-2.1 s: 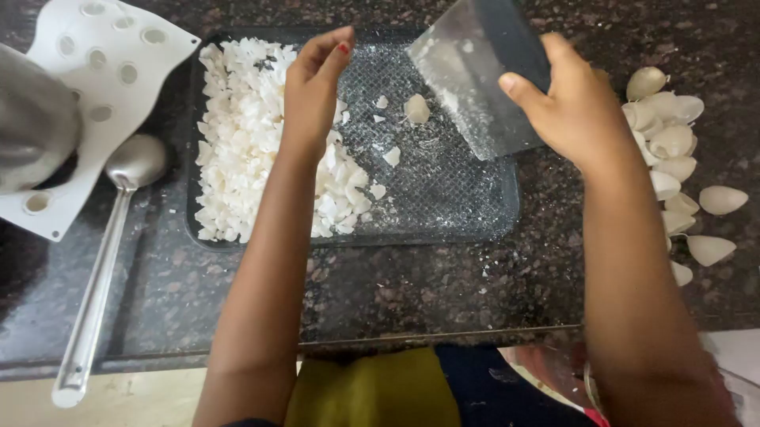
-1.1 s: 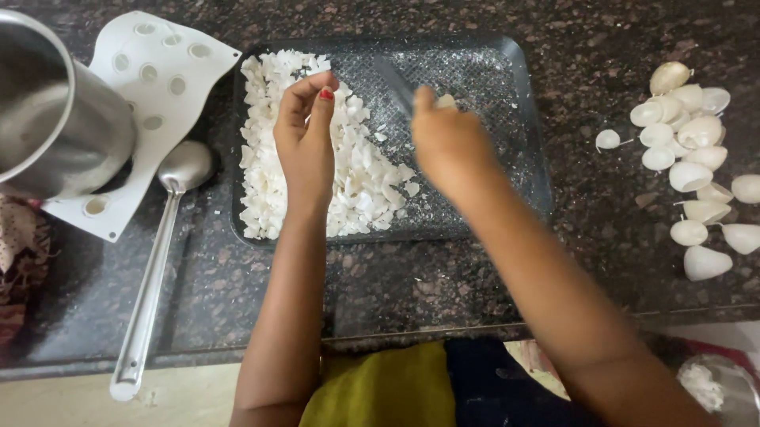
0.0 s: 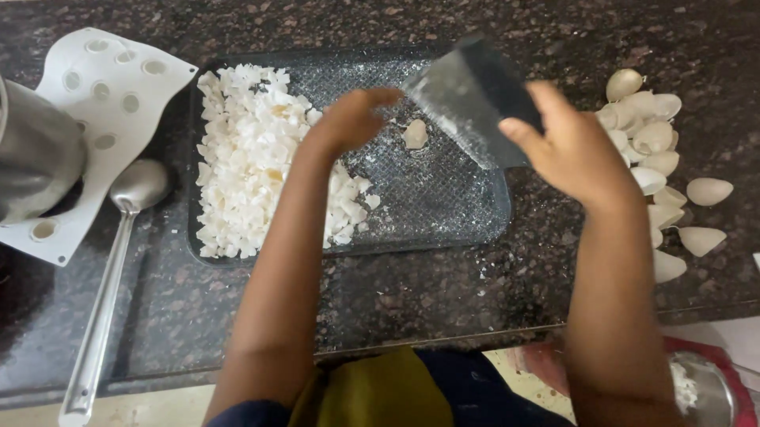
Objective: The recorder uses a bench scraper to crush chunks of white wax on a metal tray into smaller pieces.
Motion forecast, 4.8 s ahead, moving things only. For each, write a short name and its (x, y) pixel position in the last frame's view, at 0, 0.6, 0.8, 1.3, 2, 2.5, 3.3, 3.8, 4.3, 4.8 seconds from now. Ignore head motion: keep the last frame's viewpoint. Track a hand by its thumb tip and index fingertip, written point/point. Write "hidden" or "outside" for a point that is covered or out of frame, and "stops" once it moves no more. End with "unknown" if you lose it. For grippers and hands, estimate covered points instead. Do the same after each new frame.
steel bench scraper with dark handle: (473, 103) (412, 110) (411, 108) (414, 111) (407, 113) (401, 116) (434, 125) (498, 105) (517, 103) (422, 120)
broken white wax chunk: (414, 134) (414, 134) (414, 134) (414, 134) (414, 134) (414, 134) (418, 125) (421, 119) (405, 131) (390, 137)
left hand: (386, 127)/(399, 93) (396, 80)/(415, 87) (388, 76)/(410, 73) (380, 66)/(403, 58) (372, 62)/(396, 57) (374, 65)/(393, 68) (377, 195)/(372, 169) (442, 117)/(421, 90) (410, 133)/(411, 125) (363, 95)/(381, 68)
right hand: (505, 126)/(519, 98) (432, 128)/(435, 99) (432, 125)/(431, 93) (426, 118)/(431, 87) (423, 120)/(429, 87) (415, 127)/(428, 106) (454, 135)/(472, 118) (510, 123)/(524, 103) (535, 115)/(545, 97) (449, 134)/(462, 102)

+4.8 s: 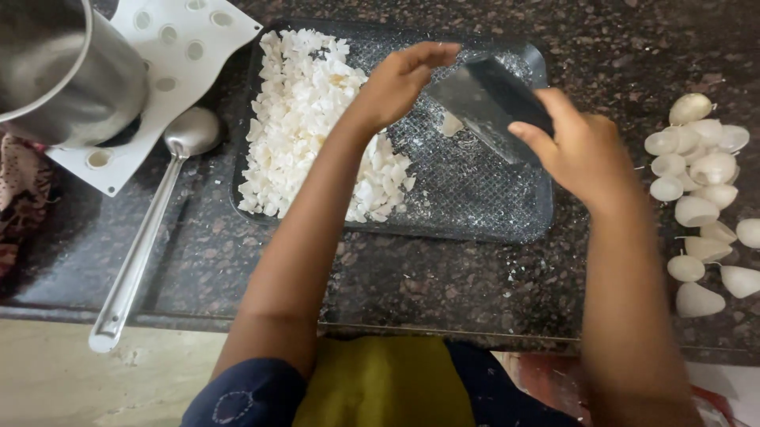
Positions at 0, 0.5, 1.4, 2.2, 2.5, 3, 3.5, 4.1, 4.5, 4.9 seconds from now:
steel bench scraper with dark handle: (489, 109) (465, 100) (522, 91) (510, 93) (463, 93) (446, 76) (447, 82) (514, 66) (486, 73) (510, 71)
broken white wax chunk: (451, 123) (451, 123) (441, 117) (449, 99) stops
left hand: (430, 74)/(455, 48) (443, 49)/(464, 74) (444, 126)/(428, 115) (394, 56)/(402, 50) (447, 24)/(453, 42) (433, 30)/(440, 52) (429, 10)/(424, 28) (429, 169)/(411, 139) (423, 129)/(417, 104) (427, 129)/(422, 93)
right hand: (516, 128)/(536, 97) (481, 111)/(492, 80) (548, 107)/(570, 80) (539, 112)/(563, 84) (474, 106)/(494, 74) (463, 96)/(486, 76) (466, 97)/(487, 77) (536, 80)/(562, 59) (502, 84)/(527, 65) (533, 84)/(561, 58)

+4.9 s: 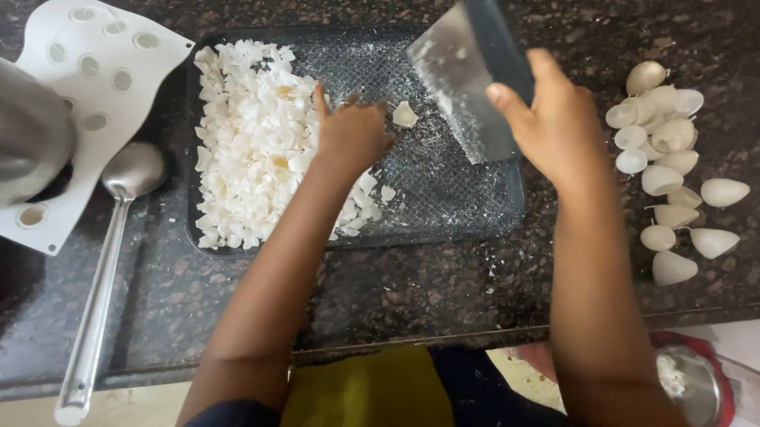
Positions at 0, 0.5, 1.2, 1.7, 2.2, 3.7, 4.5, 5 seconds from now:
steel bench scraper with dark handle: (470, 81) (440, 73) (499, 72) (450, 89) (418, 109) (416, 97) (380, 104) (378, 95)
broken white wax chunk: (405, 115) (405, 115) (427, 122) (397, 131) stops
left hand: (394, 142)/(384, 105) (419, 199)/(405, 157) (439, 128)/(409, 102) (379, 84)/(377, 43) (379, 48)/(386, 74) (377, 41)/(384, 47) (353, 52)/(353, 84) (350, 34)/(352, 66)
right hand: (494, 93)/(519, 64) (461, 87)/(471, 43) (528, 91)/(556, 41) (474, 107)/(490, 57) (430, 116)/(438, 78) (428, 105)/(438, 72) (398, 115)/(405, 82) (393, 106)/(404, 71)

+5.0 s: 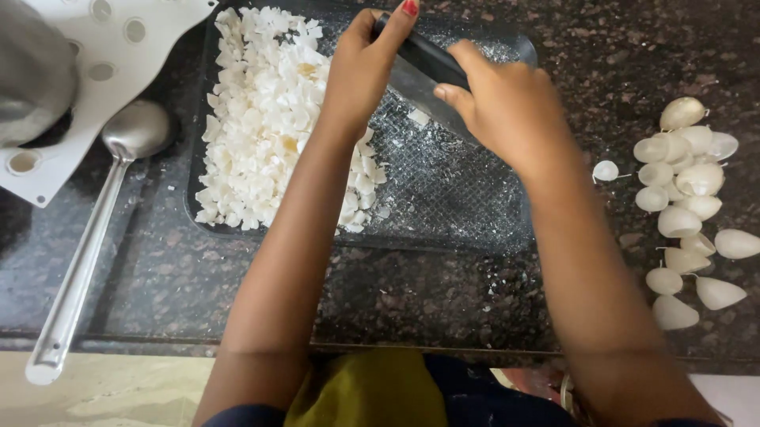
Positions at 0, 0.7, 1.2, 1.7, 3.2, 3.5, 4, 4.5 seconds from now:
steel bench scraper with dark handle: (424, 78) (426, 81) (402, 89) (394, 86) (461, 67) (491, 70) (396, 62) (469, 59)
broken white wax chunk: (418, 117) (418, 117) (418, 117) (418, 117) (418, 117) (418, 117) (399, 120) hidden
left hand: (407, 6)/(400, 42) (406, 9)/(399, 37) (381, 31)/(373, 41) (371, 26)/(364, 44) outside/(440, 15) outside (359, 39)/(354, 16) (336, 92)/(344, 74)
right hand: (439, 93)/(458, 56) (437, 89)/(454, 54) (416, 102)/(436, 69) (408, 93)/(426, 63) (466, 67)/(495, 42) (502, 67)/(533, 34) (422, 97)/(434, 73) (490, 69)/(518, 43)

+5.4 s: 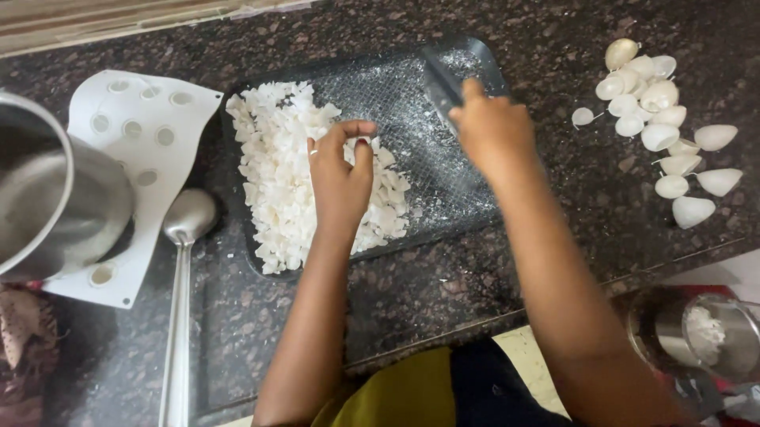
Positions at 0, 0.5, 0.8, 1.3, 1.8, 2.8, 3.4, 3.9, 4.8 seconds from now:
steel bench scraper with dark handle: (443, 85) (454, 138) (464, 159) (475, 155) (432, 194) (490, 119) (473, 117) (459, 101) (475, 93)
hollow white wax cone: (659, 136) (659, 136) (659, 136) (654, 147) (444, 110) (413, 144) (421, 136) (418, 136) (419, 143)
left hand: (358, 142)/(366, 132) (444, 150)/(434, 114) (463, 152)/(459, 115) (488, 176)/(466, 120) (441, 222)/(416, 174) (415, 159)/(404, 123) (424, 148)/(419, 119) (432, 141)/(417, 117) (397, 141)/(399, 100)
right hand: (454, 109)/(470, 91) (472, 165)/(487, 144) (605, 128)/(604, 110) (640, 156)/(656, 128) (436, 119)/(438, 92) (510, 143)/(519, 127) (487, 132)/(506, 97) (471, 109)/(489, 69) (497, 105)/(510, 56)

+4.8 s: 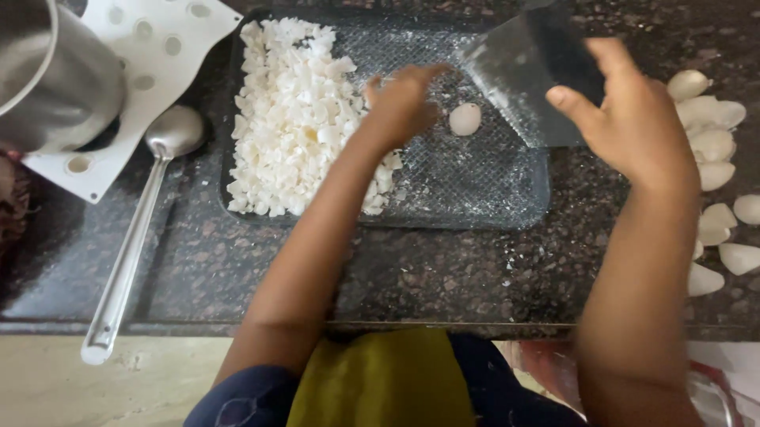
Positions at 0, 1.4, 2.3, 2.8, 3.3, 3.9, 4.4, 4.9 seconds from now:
steel bench scraper with dark handle: (532, 78) (481, 91) (478, 95) (476, 97) (464, 80) (449, 72) (454, 81) (455, 79)
left hand: (432, 113)/(447, 69) (450, 28)/(459, 64) (466, 24)/(455, 70) (468, 24)/(459, 70) (448, 19)/(450, 62) (412, 25)/(442, 20) (420, 56)/(447, 68) (438, 51)/(461, 76)
right hand: (552, 96)/(583, 46) (492, 101)/(503, 60) (484, 104)/(509, 71) (483, 101)/(508, 72) (480, 95)/(499, 65) (484, 81)/(495, 53) (484, 105)/(490, 63) (492, 101)/(496, 62)

